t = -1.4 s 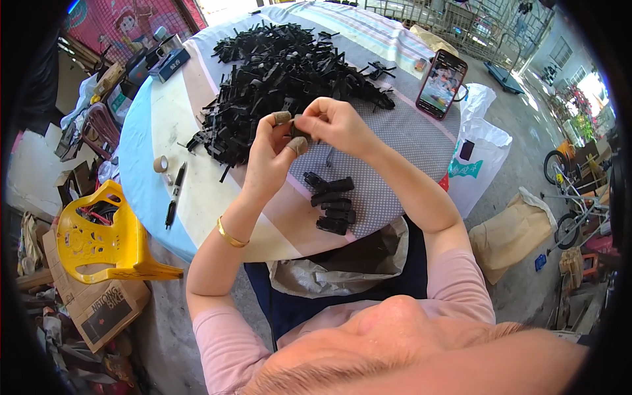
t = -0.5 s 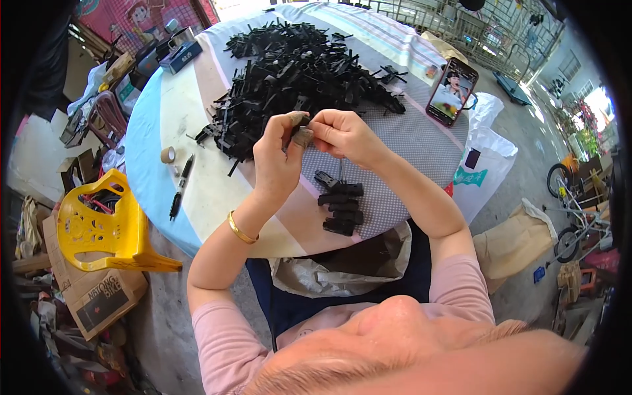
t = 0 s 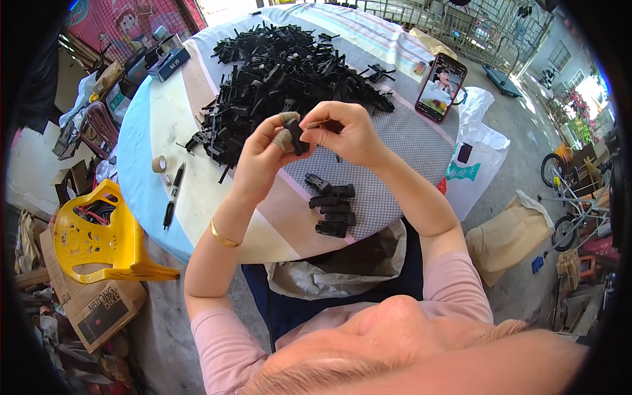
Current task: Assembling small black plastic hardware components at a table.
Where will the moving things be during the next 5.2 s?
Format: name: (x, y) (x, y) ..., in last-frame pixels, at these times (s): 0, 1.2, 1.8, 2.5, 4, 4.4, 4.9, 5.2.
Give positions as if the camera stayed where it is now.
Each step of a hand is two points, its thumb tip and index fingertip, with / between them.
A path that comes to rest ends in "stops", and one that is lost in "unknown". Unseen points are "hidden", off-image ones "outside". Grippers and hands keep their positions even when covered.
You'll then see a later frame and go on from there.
small metal trimming knife: (324, 125) (336, 135) (329, 111) (315, 135) (320, 131) (328, 144) stops
small black plastic part: (296, 136) (301, 133) (320, 180) stops
small black plastic part: hidden hidden (331, 129) (299, 133) (277, 127) (298, 132) (288, 132) (291, 138)
left hand: (284, 132)/(293, 115) (310, 146)/(301, 125) (314, 153)/(310, 136) (308, 152)/(305, 125) (263, 124)/(274, 108) (301, 146)/(300, 121) (299, 142)/(293, 124) (297, 143)/(290, 126)
right hand: (303, 137)/(305, 127) (315, 119)/(314, 124) (314, 118)/(316, 113) (300, 138)/(302, 145) (302, 141)/(305, 130) (303, 129)/(303, 128) (306, 131)/(300, 139) (305, 133)/(299, 140)

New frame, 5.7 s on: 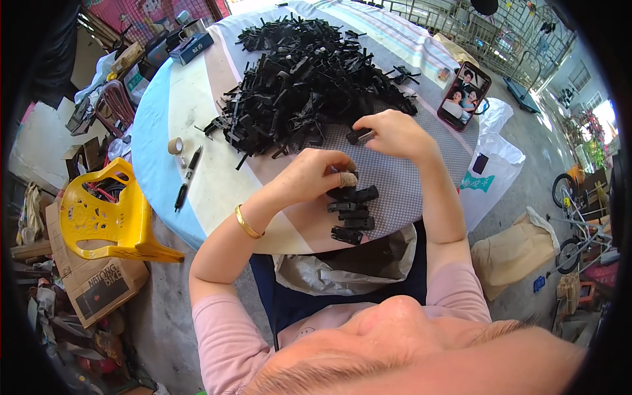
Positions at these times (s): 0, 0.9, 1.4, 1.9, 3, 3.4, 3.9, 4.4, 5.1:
small metal trimming knife: (373, 135) (349, 137) (344, 143) (339, 122) (347, 143) (344, 142) (357, 132) (357, 132) (341, 136)
small black plastic part: (357, 135) (313, 117) (317, 122) (295, 114) (312, 128) (312, 128) (340, 188) stops
left hand: (344, 182)/(348, 164) (315, 129)/(303, 103) (319, 133)/(314, 124) (289, 111)/(295, 99) (324, 137)/(316, 120) (324, 134)/(316, 118) (353, 182)/(354, 164) (338, 156)/(341, 149) (307, 123)/(308, 96)
right hand: (367, 140)/(357, 128) (338, 111)/(325, 115) (328, 126)/(325, 134) (323, 138)/(327, 125) (329, 129)/(321, 136) (330, 126)/(321, 134) (353, 137)/(358, 132) (360, 134)/(362, 132) (327, 144)/(328, 135)

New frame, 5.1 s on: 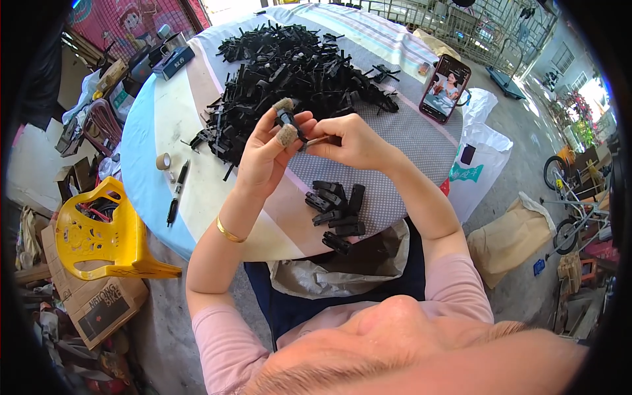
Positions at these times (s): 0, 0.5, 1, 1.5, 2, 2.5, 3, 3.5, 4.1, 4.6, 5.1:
small metal trimming knife: (324, 139) (333, 145) (329, 149) (334, 134) (331, 141) (335, 146) (334, 148) (357, 99) (382, 78) (359, 120) (328, 127)
small black plastic part: (290, 126) (303, 128) (298, 132) (300, 135) (301, 133) (298, 133) (298, 137) (322, 163) (321, 176) stops
small black plastic part: hidden hidden hidden hidden hidden hidden hidden hidden (377, 74) (331, 109) (305, 134)
left hand: (289, 129)/(288, 102) (307, 141)/(300, 124) (300, 137)/(296, 124) (287, 130)/(296, 113) (311, 145)/(307, 124) (309, 143)/(303, 125) (306, 142)/(302, 126) (318, 168)/(328, 155) (332, 173)/(337, 145) (315, 144)/(313, 118) (311, 148)/(303, 137)
right hand: (311, 148)/(311, 139) (316, 134)/(314, 140) (309, 134)/(304, 143) (316, 139)/(319, 131) (316, 124)/(313, 134) (313, 134)/(306, 138) (315, 132)/(310, 137) (354, 103)/(352, 90) (368, 76)/(374, 66) (337, 110)/(336, 93) (317, 130)/(307, 118)

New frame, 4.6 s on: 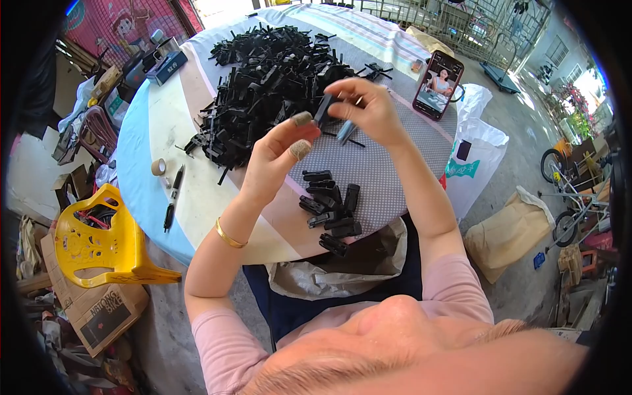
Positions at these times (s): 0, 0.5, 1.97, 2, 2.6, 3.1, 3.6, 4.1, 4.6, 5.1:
small metal trimming knife: (352, 118) (321, 127) (329, 130) (326, 126) (331, 145) (335, 141) (337, 138) (327, 142) (329, 138) (327, 147)
small black plastic part: (323, 109) (298, 135) (301, 137) (302, 138) (295, 133) (301, 135) (312, 168) (317, 164) stops
left hand: (309, 145)/(306, 118) (304, 149)/(296, 138) (289, 138)/(295, 114) (292, 142)/(298, 115) (303, 142)/(299, 123) (311, 148)/(302, 124) (327, 170)/(328, 156) (306, 149)/(304, 114) (301, 141)/(291, 120) (301, 141)/(296, 127)
right hand: (330, 109)/(328, 92) (309, 131)/(299, 119) (311, 145)/(311, 135) (310, 144)/(310, 133) (308, 132)/(300, 137) (315, 128)/(311, 134) (341, 140)/(338, 134) (315, 154)/(309, 146) (319, 125)/(315, 133) (311, 131)/(310, 140)

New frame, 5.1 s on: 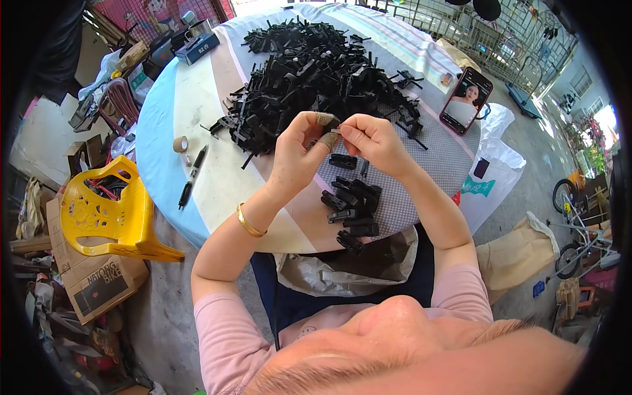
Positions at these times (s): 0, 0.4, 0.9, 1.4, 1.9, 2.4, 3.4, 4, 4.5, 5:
small metal trimming knife: (355, 146) (357, 145) (353, 152) (360, 135) (360, 145) (356, 149) (381, 116) (357, 130) (355, 144) (360, 151)
small black plastic part: (330, 126) (333, 125) (325, 134) (319, 124) (335, 133) (325, 134) (348, 173) stops
small black plastic part: hidden hidden hidden hidden hidden hidden (368, 129) (333, 131) (328, 129) (328, 136)
left hand: (330, 137)/(327, 123) (333, 140)/(328, 121) (331, 140)/(326, 127) (304, 117)/(315, 102) (340, 148)/(338, 121) (332, 141)/(328, 127) (347, 150)/(338, 125) (341, 149)/(333, 118) (333, 143)/(331, 115) (335, 145)/(331, 129)
right hand: (341, 129)/(339, 138) (343, 131)/(341, 139) (339, 136)/(336, 145) (342, 141)/(346, 132) (343, 129)/(338, 133) (340, 136)/(334, 142) (365, 121)/(364, 118) (341, 141)/(338, 127) (343, 129)/(339, 139) (342, 139)/(341, 146)

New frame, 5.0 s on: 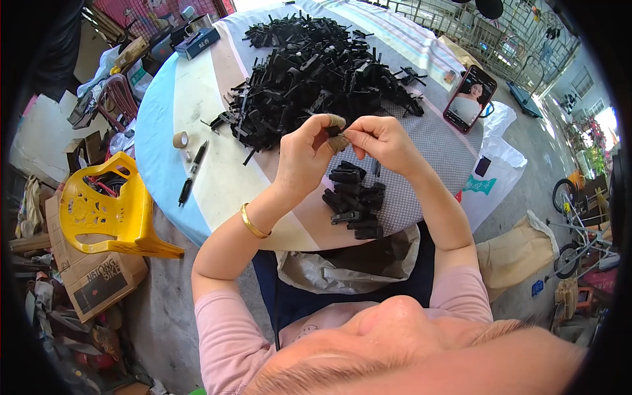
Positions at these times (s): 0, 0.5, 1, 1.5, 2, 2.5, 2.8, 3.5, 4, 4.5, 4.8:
small metal trimming knife: (365, 147) (365, 117) (389, 136) (377, 139) (363, 144) (382, 133) (394, 108) (381, 78) (350, 128) stops
small black plastic part: (334, 131) (338, 128) (361, 141) (345, 142) (337, 128) (344, 131) (358, 173) (366, 174) stops
left hand: (340, 141)/(336, 125) (345, 141)/(330, 101) (346, 166)/(350, 125) (346, 150)/(341, 144) (339, 138)/(335, 124) (349, 147)/(342, 121) (363, 182)/(367, 156) (335, 139)/(325, 94) (341, 137)/(321, 87) (330, 128)/(325, 103) (329, 128)/(323, 111)
right hand: (347, 135)/(346, 142) (347, 126)/(350, 122) (368, 132)/(368, 121) (356, 135)/(353, 128) (351, 133)/(345, 137) (367, 116)/(363, 120) (388, 110)/(390, 108) (376, 85)/(383, 85) (333, 127)/(337, 133) (339, 114)/(330, 118) (332, 123)/(326, 127)

